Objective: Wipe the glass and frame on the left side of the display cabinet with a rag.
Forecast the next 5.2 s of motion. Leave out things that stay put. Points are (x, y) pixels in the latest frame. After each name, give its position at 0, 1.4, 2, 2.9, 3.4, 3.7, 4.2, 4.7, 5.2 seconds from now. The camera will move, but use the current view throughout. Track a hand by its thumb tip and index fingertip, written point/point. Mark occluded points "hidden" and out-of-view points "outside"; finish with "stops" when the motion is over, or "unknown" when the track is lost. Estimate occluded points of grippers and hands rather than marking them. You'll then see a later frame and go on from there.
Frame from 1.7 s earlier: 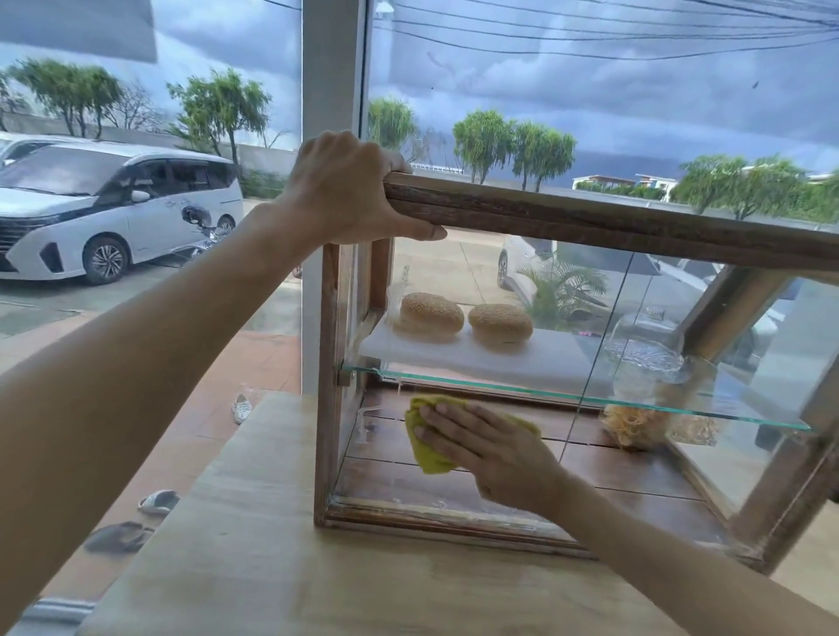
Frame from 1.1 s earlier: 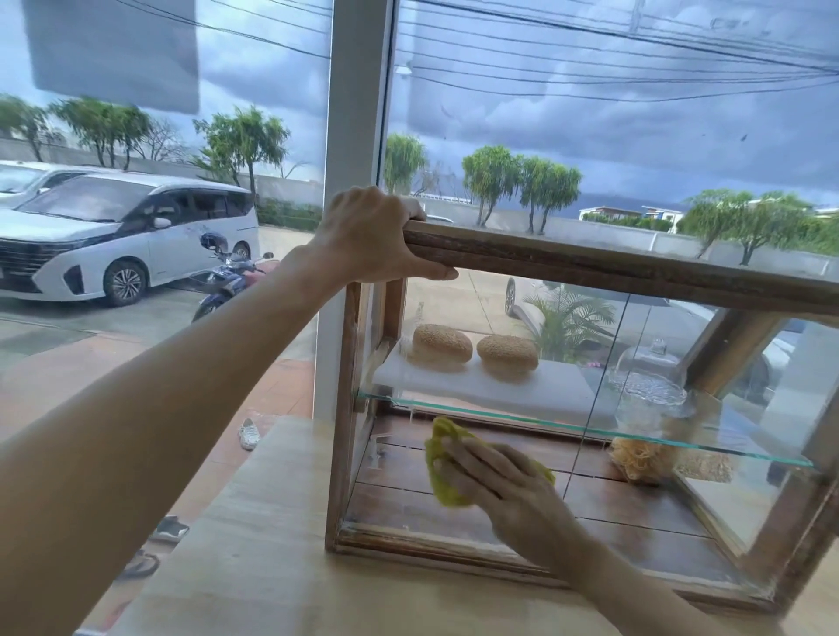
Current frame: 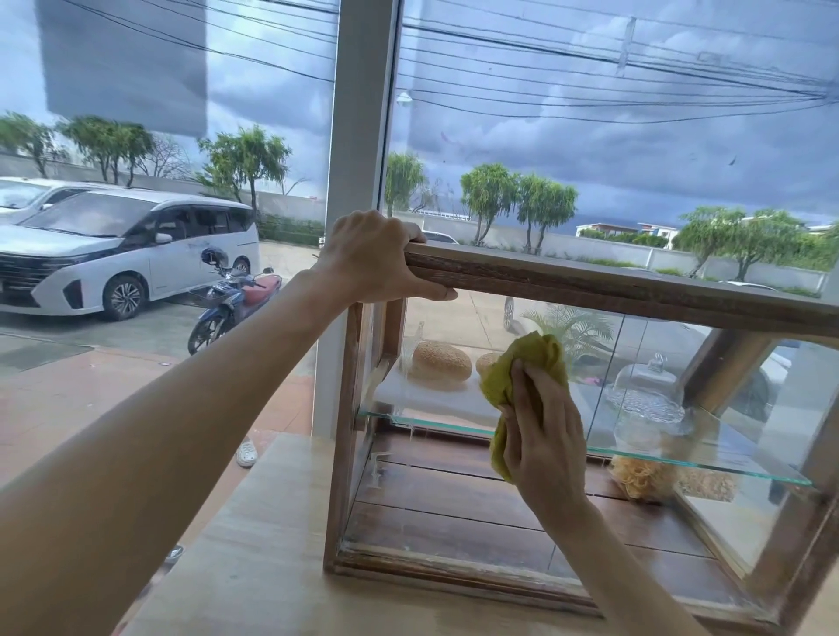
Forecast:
yellow rag: (522, 387) (409, 336) (391, 379) (388, 458) (382, 484) (380, 532) (391, 368) (380, 541) (509, 439)
left hand: (461, 294)/(427, 237) (470, 291)/(426, 246) (475, 295)/(415, 253) (474, 301)/(415, 256) (473, 301)/(416, 257) (471, 300)/(416, 253) (477, 297)/(416, 254) (479, 301)/(417, 254) (486, 303)/(429, 252)
right hand: (514, 396)/(521, 363) (403, 357)/(386, 314) (395, 406)/(371, 365) (397, 467)/(360, 454) (398, 504)/(359, 473) (380, 548)/(358, 536) (400, 402)/(372, 358) (391, 558)/(362, 546) (544, 468)/(494, 430)

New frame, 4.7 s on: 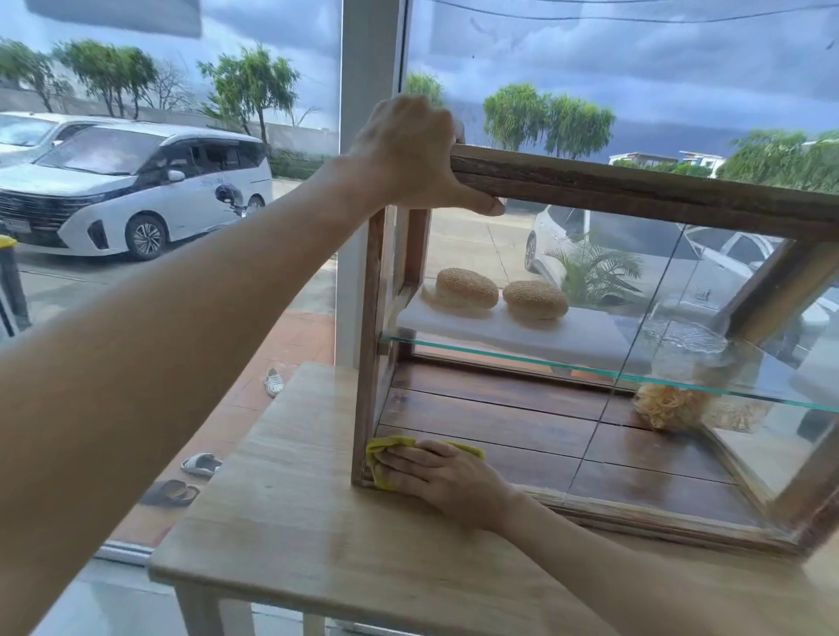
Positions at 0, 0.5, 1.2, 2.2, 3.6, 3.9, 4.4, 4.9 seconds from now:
yellow rag: (406, 460) (542, 366) (564, 479) (381, 481) (377, 484) (382, 484) (448, 496) (535, 512)
left hand: (521, 208)/(446, 161) (530, 208)/(460, 158) (509, 215)/(437, 172) (506, 206)/(431, 165) (505, 204)/(433, 164) (504, 208)/(432, 170) (507, 207)/(440, 161) (515, 211)/(441, 162)
right hand: (418, 476)/(390, 465) (577, 395)/(525, 356) (538, 536)/(563, 472) (361, 496)/(404, 452) (401, 507)/(366, 453) (404, 515)/(365, 472) (488, 574)/(437, 499) (585, 603)/(524, 518)

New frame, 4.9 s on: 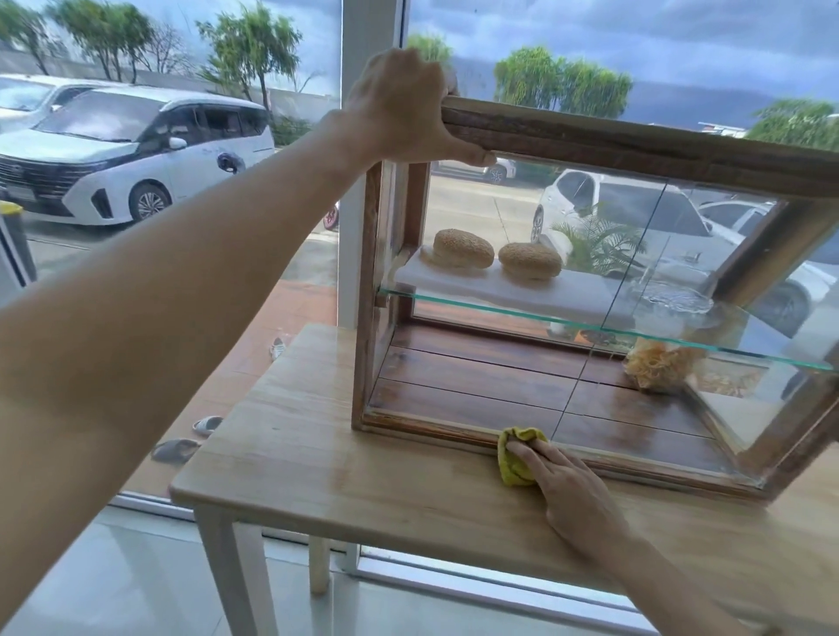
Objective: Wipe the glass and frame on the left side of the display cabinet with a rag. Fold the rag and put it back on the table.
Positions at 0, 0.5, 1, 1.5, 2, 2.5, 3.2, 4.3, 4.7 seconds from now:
yellow rag: (520, 455) (544, 462) (470, 452) (378, 433) (389, 404) (396, 425) (482, 308) (524, 231) (533, 276)
left hand: (504, 162)/(438, 117) (493, 161)/(440, 116) (497, 159)/(438, 118) (493, 161)/(436, 113) (497, 162)/(439, 118) (497, 158)/(439, 117) (486, 164)/(460, 105) (506, 157)/(499, 169) (547, 180)/(549, 193)
right hand: (561, 533)/(509, 459) (565, 547)/(543, 468) (481, 487)/(467, 418) (393, 456)/(364, 403) (400, 433)/(369, 393) (407, 444)/(362, 410) (494, 359)/(480, 300) (523, 219)/(534, 195) (602, 224)/(560, 242)

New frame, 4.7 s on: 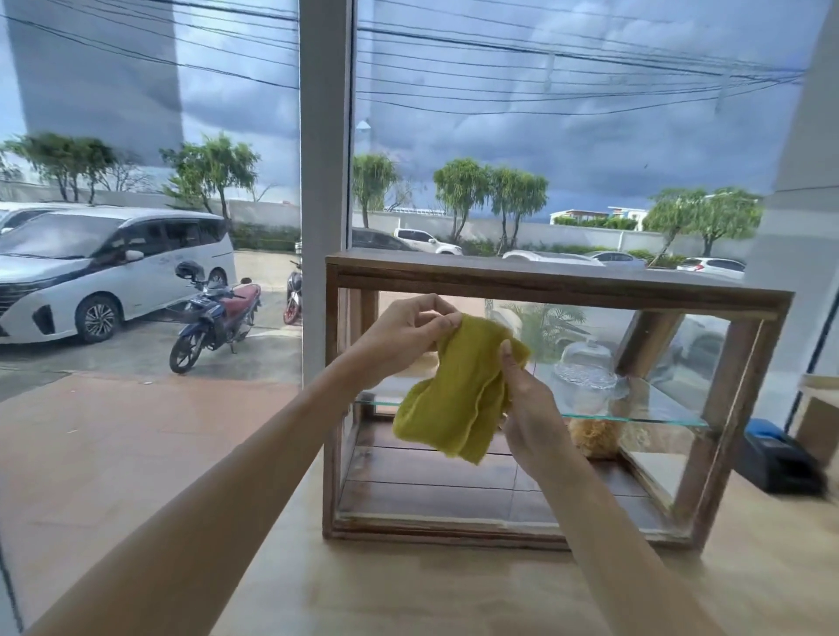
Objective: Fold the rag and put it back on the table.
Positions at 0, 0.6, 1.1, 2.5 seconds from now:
yellow rag: (459, 387) (605, 478) (770, 527) (804, 607)
left hand: (457, 319)/(460, 328) (588, 463)/(581, 437) (725, 497)/(708, 494) (813, 590)/(731, 538)
right hand: (499, 347)/(478, 356) (628, 422)/(627, 425) (795, 489)/(789, 481) (812, 577)/(789, 546)

